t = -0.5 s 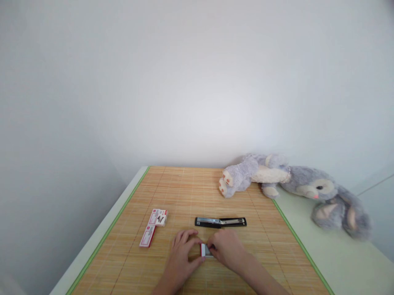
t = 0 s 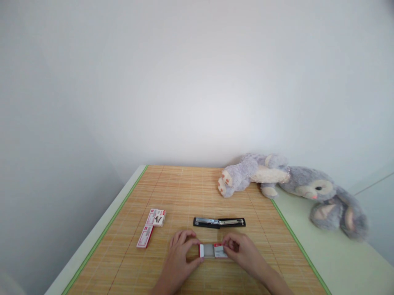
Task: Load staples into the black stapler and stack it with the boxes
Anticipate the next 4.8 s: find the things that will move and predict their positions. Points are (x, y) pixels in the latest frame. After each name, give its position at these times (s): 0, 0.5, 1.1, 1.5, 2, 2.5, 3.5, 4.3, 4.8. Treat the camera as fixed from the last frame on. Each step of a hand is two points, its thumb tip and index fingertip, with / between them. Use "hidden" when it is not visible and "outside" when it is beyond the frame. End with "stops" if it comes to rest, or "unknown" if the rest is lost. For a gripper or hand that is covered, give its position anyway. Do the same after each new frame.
black stapler: (219, 222) (219, 222) (221, 228) (221, 233) (221, 234) (222, 233) (223, 234) (206, 234) (219, 225)
left hand: (202, 261)/(202, 247) (213, 268)/(213, 248) (202, 237)/(202, 226) (204, 242)/(204, 231) (204, 242)/(203, 231) (203, 242)/(204, 230) (199, 242)/(201, 232) (200, 242)/(201, 231) (205, 273)/(226, 252)
right hand: (226, 248)/(224, 249) (228, 264)/(220, 252) (215, 237)/(210, 233) (211, 236)/(207, 233) (212, 241)/(212, 239) (212, 243)/(209, 237) (243, 237)/(241, 227) (208, 239)/(207, 234) (221, 230)/(218, 220)

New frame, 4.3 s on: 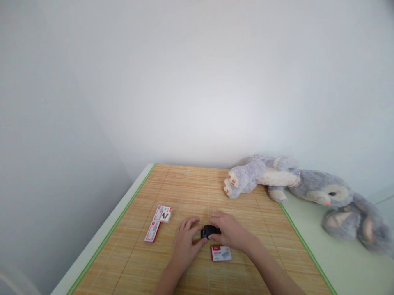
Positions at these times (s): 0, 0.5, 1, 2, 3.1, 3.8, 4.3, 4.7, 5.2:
black stapler: (211, 232) (224, 224) (232, 232) (224, 235) stops
red and white staple box: (221, 253) (224, 253) (198, 247) (216, 242) hidden hidden hidden hidden hidden
pink-bordered staple box: (152, 231) (152, 231) (152, 231) (152, 231) (213, 239) (215, 239) (215, 239) hidden hidden
pink-bordered staple box: (159, 213) (159, 213) (159, 213) (159, 213) (159, 213) (159, 213) (155, 208) (213, 237) (216, 238)
left hand: (205, 239)/(206, 228) (209, 269)/(231, 250) (196, 266)/(211, 234) (218, 252)/(216, 223) (221, 262)/(217, 227) (190, 223)/(191, 205) (163, 217)/(162, 201) (215, 252)/(221, 226) (191, 221)/(190, 208)
right hand: (213, 237)/(212, 232) (227, 229)/(223, 219) (231, 230)/(230, 220) (229, 231)/(227, 221) (231, 231)/(225, 223) (232, 233)/(228, 224) (233, 233)/(228, 224) (231, 234)/(226, 225) (226, 244)/(232, 225)

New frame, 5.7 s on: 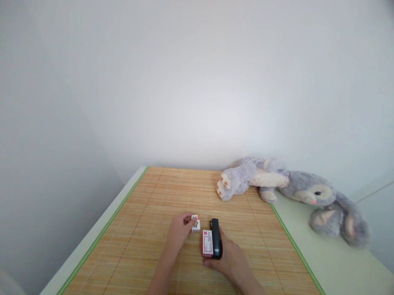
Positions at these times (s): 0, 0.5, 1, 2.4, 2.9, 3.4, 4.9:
black stapler: (216, 238) (216, 237) (237, 236) (262, 231) stops
pink-bordered staple box: (207, 243) (207, 244) (228, 238) (256, 237) stops
small white box with a picture: (195, 223) (207, 225) (225, 223) (249, 220) stops
left hand: (196, 217)/(195, 216) (201, 218)/(200, 213) (233, 242)/(220, 222) (246, 243)/(247, 219) (201, 242)/(198, 221) stops
right hand: (211, 262)/(216, 225) (211, 261)/(214, 226) (237, 255)/(233, 227) (263, 252)/(260, 224) (223, 268)/(221, 248) (210, 242)/(216, 224) (209, 242)/(216, 225)

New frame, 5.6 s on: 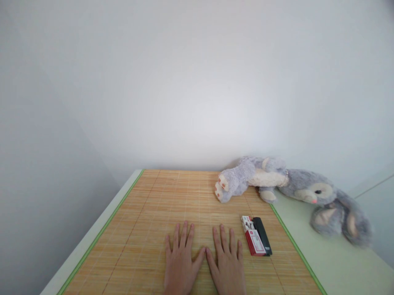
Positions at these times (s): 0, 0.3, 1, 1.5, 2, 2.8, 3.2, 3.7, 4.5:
black stapler: (262, 236) (262, 236) (262, 236) (262, 236) (262, 236) (262, 236) (262, 236) (227, 239) (224, 244)
pink-bordered staple box: (255, 242) (255, 242) (255, 242) (255, 242) (255, 242) (255, 242) (255, 242) (220, 244) (181, 251)
small white box with a picture: (247, 223) (247, 223) (247, 223) (247, 223) (247, 223) (247, 223) (247, 223) (218, 227) (194, 234)

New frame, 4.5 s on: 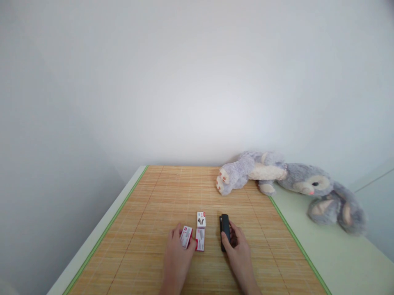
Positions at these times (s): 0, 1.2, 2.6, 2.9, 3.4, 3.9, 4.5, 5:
black stapler: (225, 231) (225, 232) (218, 228) stops
red and white staple box: (200, 239) (201, 239) (201, 254) (204, 254) (205, 251) (197, 252) stops
pink-bordered staple box: (185, 237) (180, 213) stops
left hand: (189, 236)/(183, 222) (203, 240)/(202, 229) (198, 261)/(198, 235) (197, 263)/(199, 249) (195, 263)/(196, 249) (197, 264)/(196, 236) (192, 263)/(196, 243) (189, 260)/(194, 250)
right hand: (225, 233)/(227, 222) (224, 234)/(227, 223) (239, 231)/(237, 220) (226, 248)/(223, 254) (219, 262)/(213, 247) (204, 240)/(202, 232) (199, 242)/(197, 244) (201, 252)/(195, 253)

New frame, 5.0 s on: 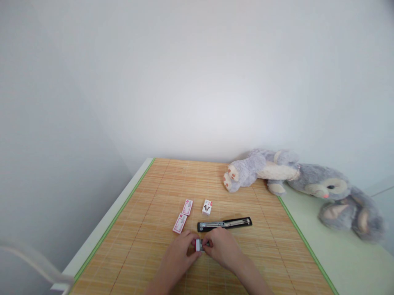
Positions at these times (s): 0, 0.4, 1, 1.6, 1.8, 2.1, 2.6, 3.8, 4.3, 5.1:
black stapler: (225, 224) (225, 224) (225, 224) (221, 224) (212, 224) (209, 224) (229, 226) (202, 224) (178, 221) (171, 217)
red and white staple box: (202, 245) (208, 244) (210, 247) (210, 247) (210, 247) (212, 247) (190, 227) (180, 224) hidden hidden
pink-bordered staple box: (180, 223) (180, 223) (180, 223) (180, 223) (180, 223) (180, 223) (180, 223) (172, 219) (161, 220) hidden
pink-bordered staple box: (187, 207) (187, 207) (187, 207) (187, 207) (187, 207) (187, 207) (187, 207) (176, 206) (167, 207) (160, 204)
small white box with a picture: (207, 207) (207, 207) (207, 207) (207, 207) (207, 207) (207, 207) (207, 207) (184, 208) (174, 208) (168, 204)
left hand: (196, 254)/(202, 244) (196, 254)/(200, 244) (205, 258)/(209, 237) (214, 257)/(210, 231) (213, 257)/(210, 231) (213, 259)/(213, 242) (191, 226)/(186, 214) (182, 222)/(182, 207) (171, 221)/(171, 207) (162, 215)/(166, 204)
right hand: (208, 247)/(202, 247) (216, 248)/(212, 240) (218, 253)/(214, 238) (234, 227)/(233, 219) (214, 227)/(214, 219) (208, 229)/(207, 223) (227, 228)/(226, 223) (200, 228)/(204, 217) (180, 240)/(180, 223) (171, 237)/(173, 218)

